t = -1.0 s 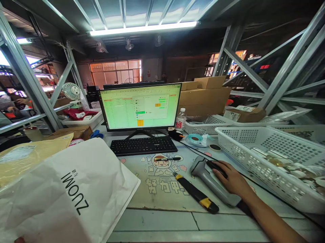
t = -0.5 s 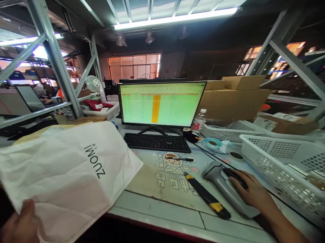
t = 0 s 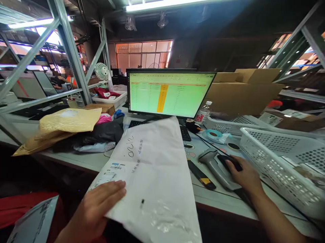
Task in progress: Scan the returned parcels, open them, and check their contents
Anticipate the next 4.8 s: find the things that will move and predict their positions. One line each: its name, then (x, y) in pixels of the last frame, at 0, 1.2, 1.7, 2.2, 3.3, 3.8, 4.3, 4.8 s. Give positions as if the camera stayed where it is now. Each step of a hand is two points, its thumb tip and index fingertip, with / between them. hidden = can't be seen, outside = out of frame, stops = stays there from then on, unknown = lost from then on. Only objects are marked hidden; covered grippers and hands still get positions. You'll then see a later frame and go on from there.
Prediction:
white ZUOMI mailer bag: (150, 179) (155, 183) (152, 181) (154, 187) (148, 185) (148, 185) (148, 185) (151, 187)
gray barcode scanner: (217, 167) (207, 159) (181, 163) (139, 168) (185, 150) (207, 161) hidden hidden
left hand: (111, 205)/(124, 193) outside/(149, 231) (106, 192)/(108, 184) (101, 190)/(105, 178) (94, 186)/(96, 185) unknown
right hand: (228, 160)/(229, 158) (202, 166)/(216, 165) unknown

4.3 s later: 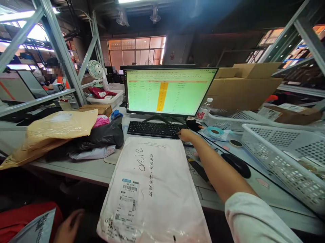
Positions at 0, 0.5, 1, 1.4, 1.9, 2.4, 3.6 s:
white ZUOMI mailer bag: (152, 190) (157, 193) outside outside (148, 214) (150, 204) (153, 203)
black and yellow utility knife: (198, 169) (198, 169) (198, 169) (200, 172) (203, 177) (197, 164) (210, 175)
left hand: (81, 215)/(83, 212) outside/(144, 216) outside unknown
right hand: (174, 136)/(176, 134) (178, 147)/(174, 141) unknown

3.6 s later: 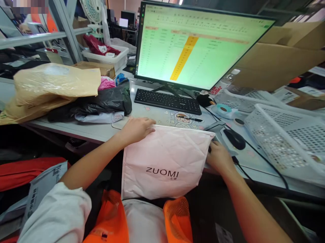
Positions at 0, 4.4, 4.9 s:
white ZUOMI mailer bag: (162, 163) outside (134, 223)
black and yellow utility knife: (212, 145) (215, 156) (215, 156)
left hand: (152, 128)/(153, 124) outside unknown

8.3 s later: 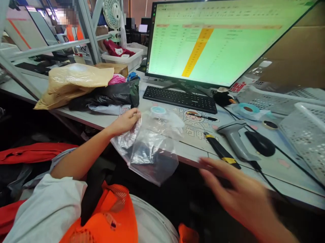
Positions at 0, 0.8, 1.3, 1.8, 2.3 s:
small round white and teal container: (158, 112) (157, 113) (154, 116) (151, 120) (150, 121)
left hand: (141, 114)/(140, 119) (139, 167)/(140, 164) (140, 169)/(140, 170) (128, 164)/(128, 165) (123, 162)/(117, 172)
right hand: (200, 170)/(198, 159) (156, 149)/(159, 138) (143, 175)/(143, 173) (138, 177)/(139, 168) (149, 153)/(153, 157)

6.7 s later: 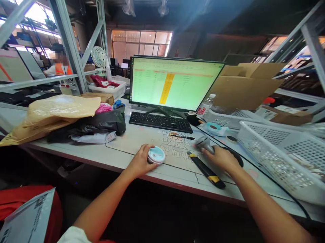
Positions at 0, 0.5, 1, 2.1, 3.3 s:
gray barcode scanner: (206, 144) (217, 155) stops
small round white and teal container: (156, 155) (159, 135) (155, 119) (163, 122) (149, 127)
left hand: (156, 165)/(155, 148) (163, 146)/(162, 127) (152, 116)/(158, 113) (155, 121)/(154, 122) (144, 112)/(155, 116)
right hand: (201, 149)/(209, 152) (160, 130)/(153, 128) unknown

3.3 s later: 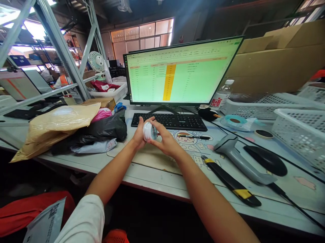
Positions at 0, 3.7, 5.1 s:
left hand: (142, 116)/(156, 118) (190, 188)/(177, 197) (80, 123)/(68, 117)
right hand: (148, 141)/(149, 122) (258, 159)/(252, 148) (257, 159)/(251, 148)

